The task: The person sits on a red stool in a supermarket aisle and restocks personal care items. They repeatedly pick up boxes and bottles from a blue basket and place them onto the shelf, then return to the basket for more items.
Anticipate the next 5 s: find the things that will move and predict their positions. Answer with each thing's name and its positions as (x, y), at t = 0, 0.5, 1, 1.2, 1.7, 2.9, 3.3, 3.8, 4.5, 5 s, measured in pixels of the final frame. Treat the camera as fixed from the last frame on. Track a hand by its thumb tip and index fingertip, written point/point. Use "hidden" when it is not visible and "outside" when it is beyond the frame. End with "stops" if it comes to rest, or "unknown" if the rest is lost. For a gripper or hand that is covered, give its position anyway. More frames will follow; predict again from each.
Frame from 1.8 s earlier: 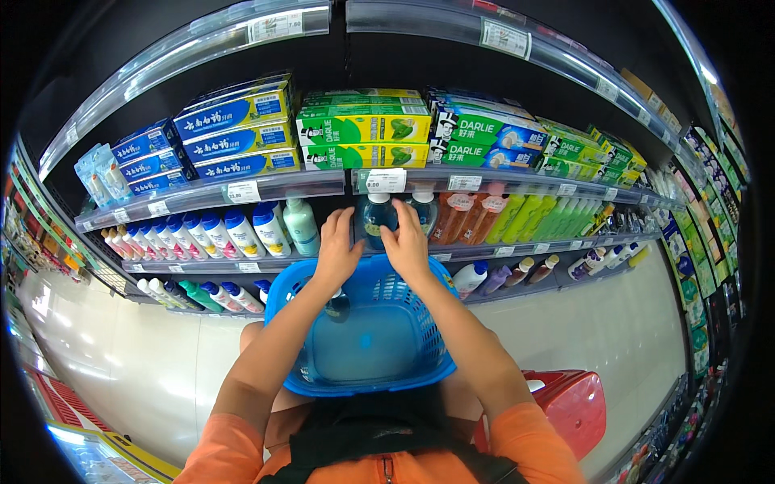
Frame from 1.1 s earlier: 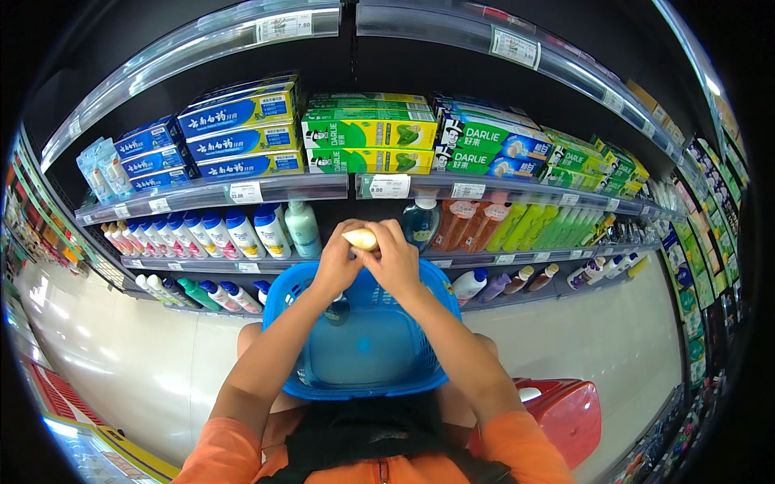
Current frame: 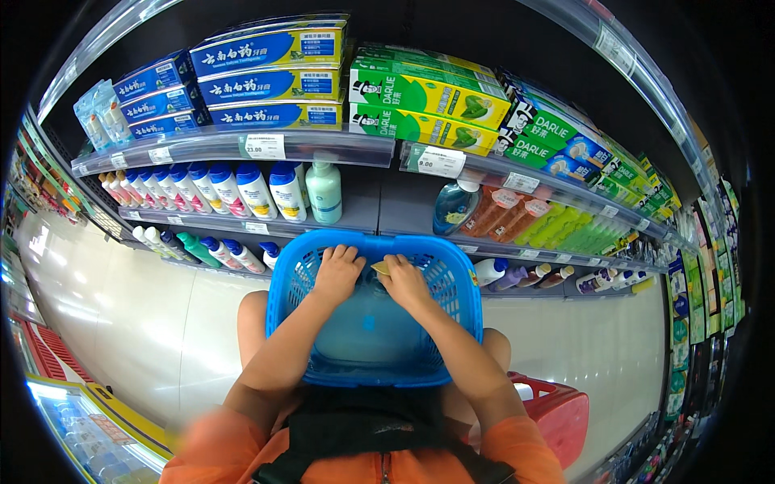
teal pump bottle with gold top: (379, 277) (385, 274) (381, 282) (381, 282) (381, 282) (381, 282) (381, 284) (424, 235) (415, 213) (411, 203)
teal pump bottle with gold top: hidden hidden (350, 273) (350, 275) (360, 245) (366, 196) stops
left hand: (356, 275)/(361, 259) (354, 274)/(361, 259) (350, 274)/(348, 253) (346, 277)/(345, 256) (356, 255)/(350, 211) (370, 266)/(369, 240) (373, 291)/(373, 265) (401, 258)/(401, 211) (403, 247)/(395, 201) (406, 244)/(405, 201)
right hand: (380, 278)/(387, 261) (382, 284)/(387, 255) (364, 288)/(369, 258) (355, 293)/(360, 260) (348, 263)/(368, 218) (389, 253)/(401, 222) (382, 282)/(390, 263) (423, 225)/(448, 201) (415, 202)/(436, 181) (416, 177)/(433, 171)

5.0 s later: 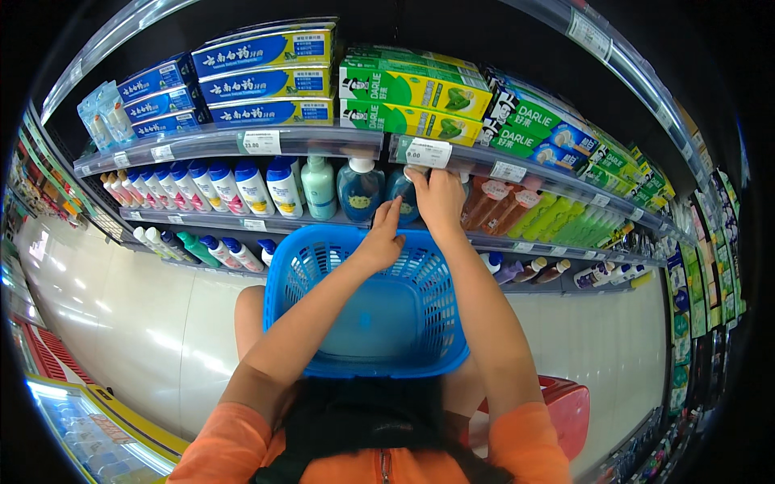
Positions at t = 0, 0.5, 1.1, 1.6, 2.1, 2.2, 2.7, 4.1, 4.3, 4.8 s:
blue plastic basket: (367, 304) (367, 306) (357, 335) (354, 344) (352, 336) (355, 340) (364, 339) stops
white shampoo bottle with blue pump: hidden hidden (341, 260) (341, 260) (341, 260) (341, 260) (344, 263) (336, 323) stops
left hand: (400, 239)/(398, 196) (291, 257)/(282, 228) (287, 301)/(279, 276) (292, 323)/(286, 299) (332, 260)/(324, 243) (334, 258)/(328, 242) (339, 257)/(335, 257) (333, 328)/(333, 324) (326, 320)/(326, 312) (373, 261)/(370, 254)
right hand: (408, 172)/(425, 167) (450, 259)/(465, 236) (435, 317)/(442, 293) (422, 331)/(431, 308) (409, 308)/(405, 290) (418, 315)/(414, 297) (362, 292)/(367, 272) (342, 347)/(344, 319) (344, 339)/(346, 315) (385, 269)/(389, 247)

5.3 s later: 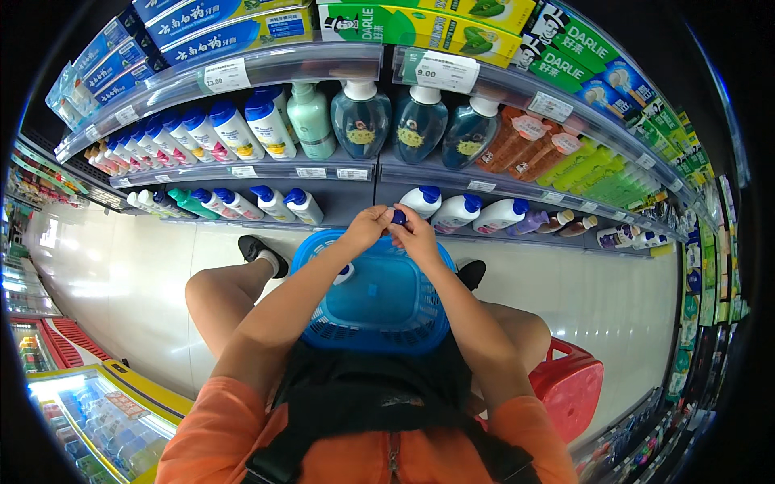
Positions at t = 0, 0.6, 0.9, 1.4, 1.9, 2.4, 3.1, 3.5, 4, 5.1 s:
white shampoo bottle with blue pump: (396, 220) (384, 275) (370, 281) (365, 274) stops
white shampoo bottle with blue pump: (420, 202) (420, 202) (420, 202) (420, 202) (420, 202) (413, 219) (423, 254) (403, 287) (393, 288) (392, 286)
left hand: (392, 210)/(394, 224) (379, 267)/(381, 278) (367, 280)/(370, 284) (358, 277)/(359, 276) (391, 238)/(387, 226) (416, 215)/(414, 219) (419, 244)/(422, 252) (400, 281)/(402, 285) (395, 294)/(396, 291) (350, 270)/(342, 273)
right hand: (389, 225)/(393, 208) (387, 262)/(380, 262) (370, 276)/(368, 269) (360, 285)/(363, 263) (417, 228)/(428, 209) (414, 227)/(423, 213) (420, 256)/(429, 243) (403, 290)/(410, 278) (398, 296)/(403, 283) (353, 277)/(350, 256)

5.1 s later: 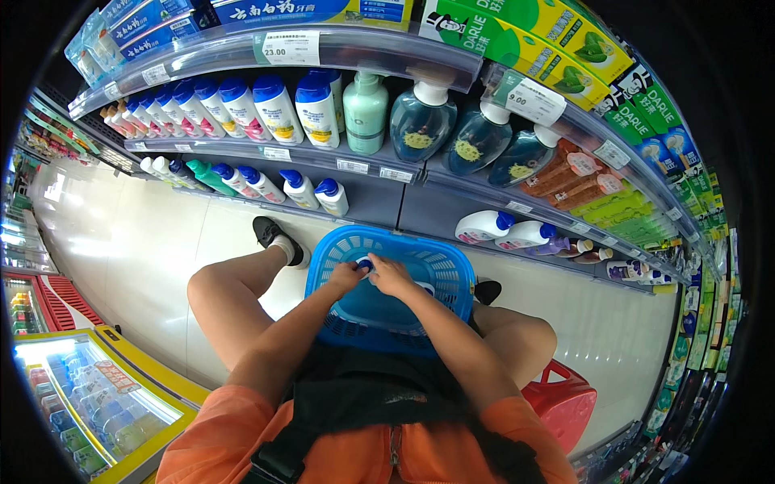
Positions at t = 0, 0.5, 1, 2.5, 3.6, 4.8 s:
white shampoo bottle with blue pump: (362, 267) (365, 225) (370, 203) stops
white shampoo bottle with blue pump: (384, 273) (384, 273) (384, 273) (390, 273) (412, 213) (414, 217)
left hand: (369, 267)/(360, 268) (370, 219)/(362, 224) (373, 200)/(368, 203) (387, 273)/(385, 276) (400, 198)/(403, 204) (410, 303)/(406, 294)
right hand: (372, 275)/(370, 253) (383, 232)/(379, 209) (381, 217)/(383, 192) (390, 271)/(391, 264) (414, 215)/(414, 195) (415, 302)/(421, 288)

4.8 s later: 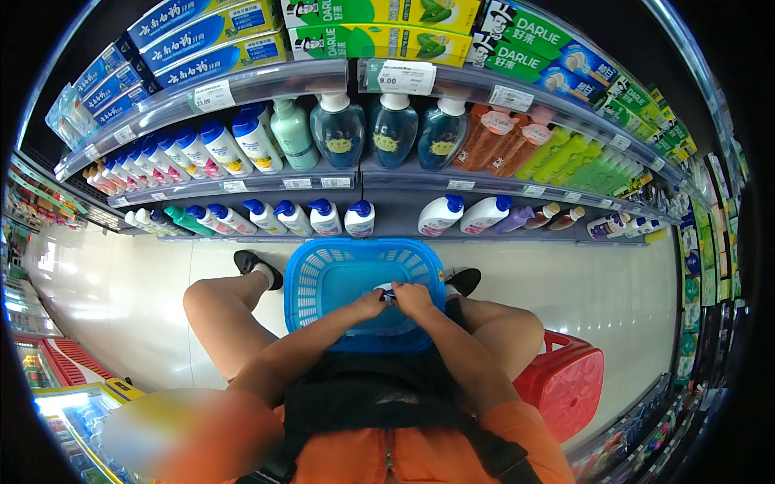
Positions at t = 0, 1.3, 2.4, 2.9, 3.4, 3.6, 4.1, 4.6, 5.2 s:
blue plastic basket: (364, 296) (364, 296) (365, 295) (367, 294) (369, 293) (374, 299) (392, 294) (412, 293) (466, 292)
white shampoo bottle with blue pump: (387, 293) (398, 213) (408, 211) (408, 211) (408, 211) (408, 211) (408, 211) (408, 211) hidden
red plastic stool: (563, 380) (563, 380) (563, 380) (563, 380) (563, 380) (556, 392) (587, 379) stops
left hand: (388, 304)/(384, 297) (402, 237)/(401, 207) (304, 287)/(289, 275) (291, 284)/(279, 266) (271, 278)/(271, 244) (280, 284)/(281, 250) (293, 279)/(295, 246) (319, 298)/(311, 266) (361, 284)/(351, 246)
right hand: (393, 302)/(397, 288) (405, 212)/(412, 198) (425, 285)/(439, 277) (437, 280)/(447, 273) (525, 342)/(544, 328) (535, 373)/(554, 362) (480, 379)/(485, 375) (486, 354)/(487, 354) (586, 301)/(579, 301)

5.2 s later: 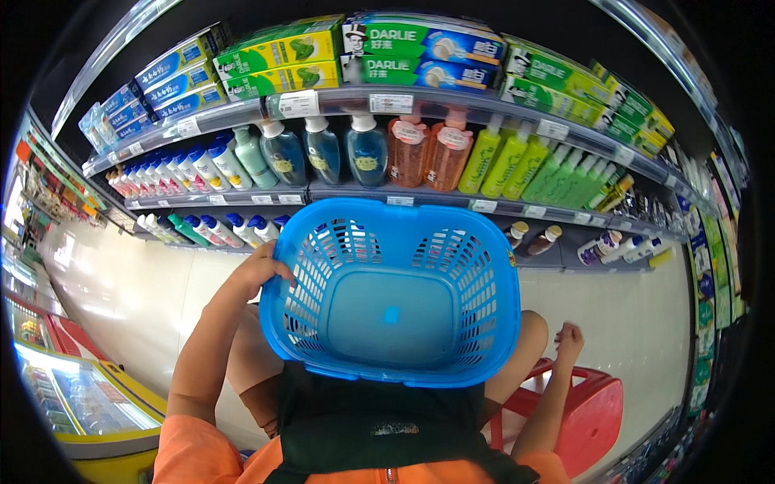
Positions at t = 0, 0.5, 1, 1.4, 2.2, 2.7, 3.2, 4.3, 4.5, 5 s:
blue plastic basket: (390, 295) (396, 290) (391, 273) stops
green and blue Darlie toothpaste box: (426, 42) (426, 42) (426, 42) (426, 42) (428, 46) (428, 44) (403, 204) (395, 264) (395, 264) (393, 251)
left hand: (296, 277)/(299, 248) (302, 273)/(295, 249) (307, 255)/(292, 220) (310, 229)/(299, 189) (396, 50)/(398, 21) (411, 52)/(419, 17) (386, 212)/(395, 189) (384, 264)/(387, 257) (383, 265)/(387, 257) (402, 228)/(404, 208)
right hand: (567, 331)/(561, 330) (497, 280)/(507, 259) (487, 274)/(501, 247) (488, 229)/(502, 197) (451, 68)/(433, 21) (446, 53)/(436, 20) (421, 214)/(415, 196) (403, 265)/(401, 258) (403, 266)/(400, 258) (407, 192)/(412, 182)

